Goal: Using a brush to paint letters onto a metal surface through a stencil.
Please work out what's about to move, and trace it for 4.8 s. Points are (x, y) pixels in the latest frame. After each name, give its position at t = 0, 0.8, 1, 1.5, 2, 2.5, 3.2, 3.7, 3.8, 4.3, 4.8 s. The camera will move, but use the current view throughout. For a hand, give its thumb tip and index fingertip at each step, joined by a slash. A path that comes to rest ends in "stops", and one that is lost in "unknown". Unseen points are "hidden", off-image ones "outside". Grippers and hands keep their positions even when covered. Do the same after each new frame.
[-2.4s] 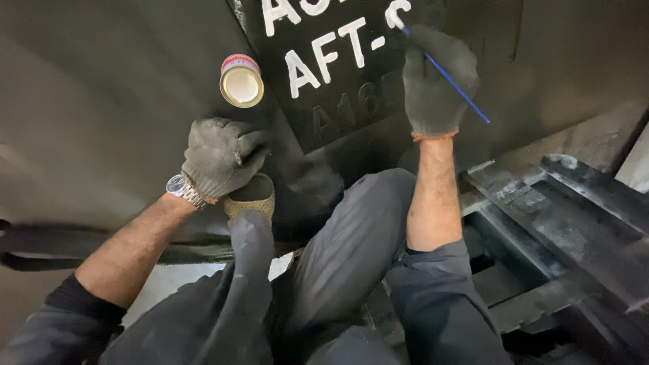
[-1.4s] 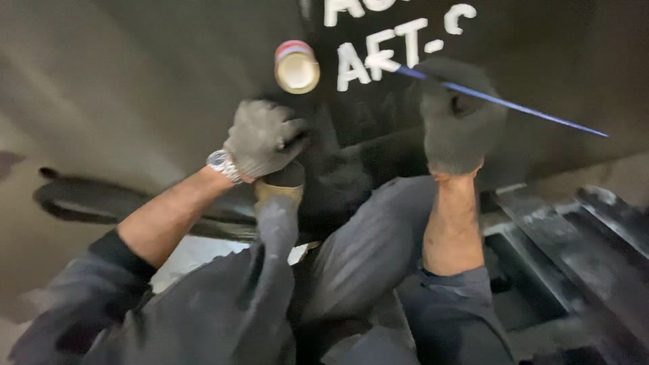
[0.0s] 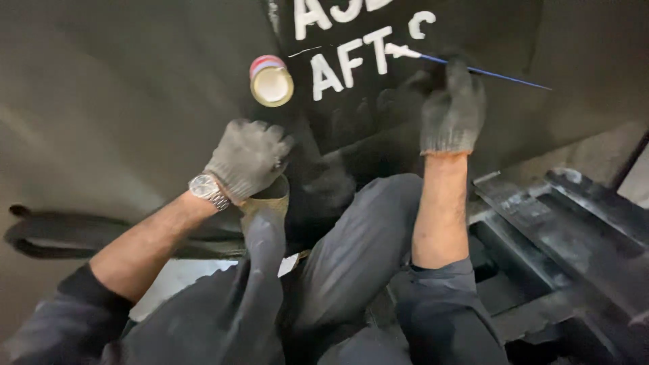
blue-handled paintbrush: (469, 68) (512, 62) (512, 60) (513, 60) (509, 63) (506, 80) (471, 98) (464, 110) (464, 109) (473, 100) (484, 100)
right hand: (457, 62)/(448, 51) (491, 47)/(493, 41) (488, 50)/(487, 40) (485, 45)/(486, 37) (479, 50)/(482, 39) (479, 62)/(480, 51) (455, 75)/(456, 63) (439, 78)/(445, 76) (437, 84)/(444, 75) (445, 79)/(450, 67) (455, 80)/(458, 67)

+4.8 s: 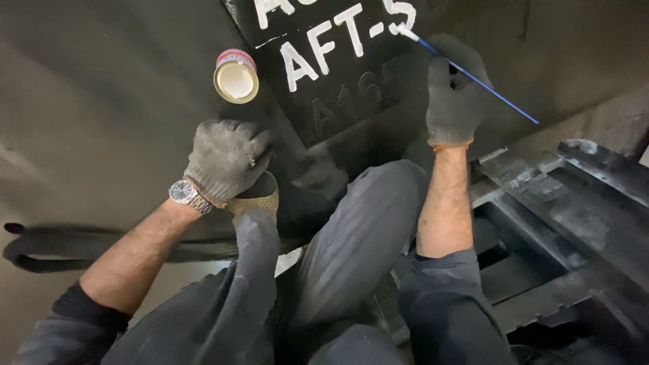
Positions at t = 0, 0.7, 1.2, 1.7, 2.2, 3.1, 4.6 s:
blue-handled paintbrush: (469, 75) (472, 73) (464, 71) (475, 73) (308, 94) (325, 54) (491, 20)
right hand: (437, 57)/(439, 42) (443, 57)/(444, 42) (434, 56)/(437, 43) (445, 60)/(448, 46) (249, 89)/(250, 78) (299, 55)/(294, 54) (485, 17)/(483, 2)

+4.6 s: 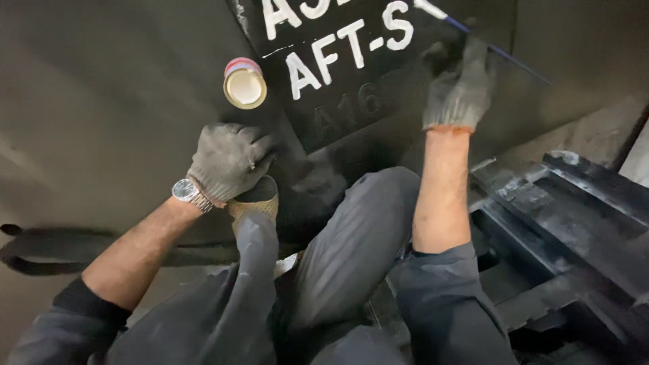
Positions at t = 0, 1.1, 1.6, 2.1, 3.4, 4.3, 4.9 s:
blue-handled paintbrush: (483, 42) (514, 24) (516, 32) (514, 43) hidden (424, 46) (436, 57)
left hand: (272, 159)/(269, 145) (271, 161)/(270, 145) (270, 164)/(269, 148) (268, 166)/(267, 149) (224, 359)/(226, 334) (262, 196)/(261, 180) (262, 194)/(264, 182)
right hand: (478, 38)/(475, 25) (485, 12)/(480, 13) (492, 13)/(490, 7) (486, 22)/(486, 15) (242, 76)/(240, 65) (401, 21)/(404, 10) (410, 32)/(414, 19)

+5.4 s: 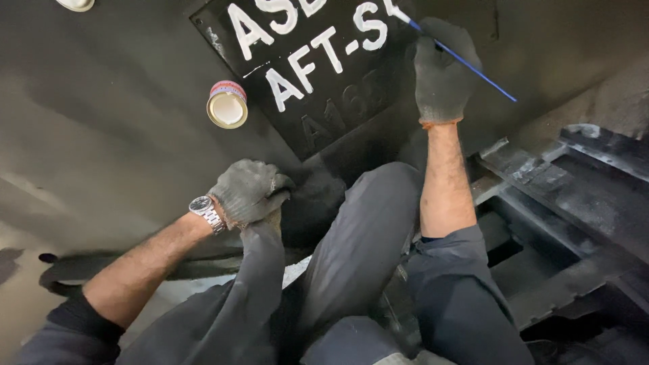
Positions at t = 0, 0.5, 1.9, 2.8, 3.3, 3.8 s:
blue-handled paintbrush: (452, 54) (459, 61) hidden (470, 45) (465, 37) (443, 50)
right hand: (425, 35)/(425, 26) (429, 44)/(433, 35) (464, 11)/(467, 13) (438, 21)/(437, 11) (435, 10)/(435, 1) (418, 30)/(414, 21)

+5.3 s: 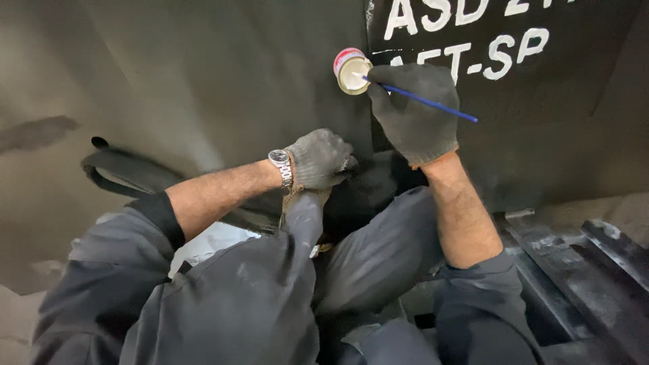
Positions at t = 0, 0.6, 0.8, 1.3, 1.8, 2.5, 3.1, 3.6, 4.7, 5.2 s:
blue-handled paintbrush: (416, 97) (438, 72) (493, 87) (582, 124) (581, 130) (611, 116) (621, 113) (630, 104) (586, 128) (588, 131)
right hand: (369, 82)/(373, 75) (425, 66)/(414, 69) (475, 78)/(464, 77) (558, 96)/(565, 89) (553, 98)/(561, 91) (575, 94)/(579, 91) (585, 92)/(580, 96) (583, 80)/(572, 92) (565, 101)/(570, 95) (569, 103)/(575, 93)

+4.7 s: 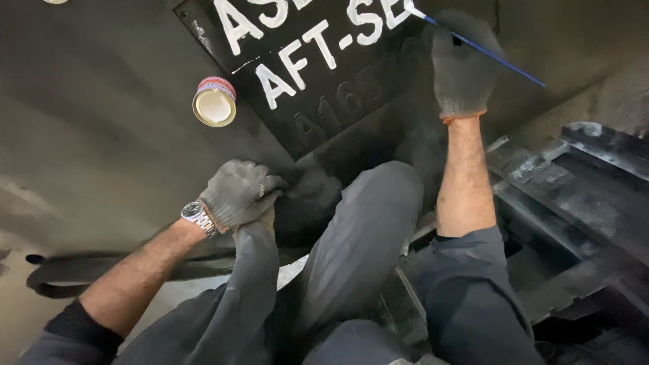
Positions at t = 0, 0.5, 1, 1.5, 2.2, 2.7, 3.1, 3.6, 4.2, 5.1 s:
blue-handled paintbrush: (476, 46) (477, 48) (469, 58) (464, 62) (464, 60) (463, 58) (467, 60) (465, 64) (323, 115) (314, 59)
right hand: (444, 28)/(446, 20) (448, 28)/(448, 17) (439, 35)/(440, 27) (431, 41)/(431, 31) (435, 33)/(437, 26) (434, 33)/(436, 24) (437, 33)/(437, 27) (437, 38)/(437, 33) (274, 111)/(272, 101) (264, 79)/(270, 72)

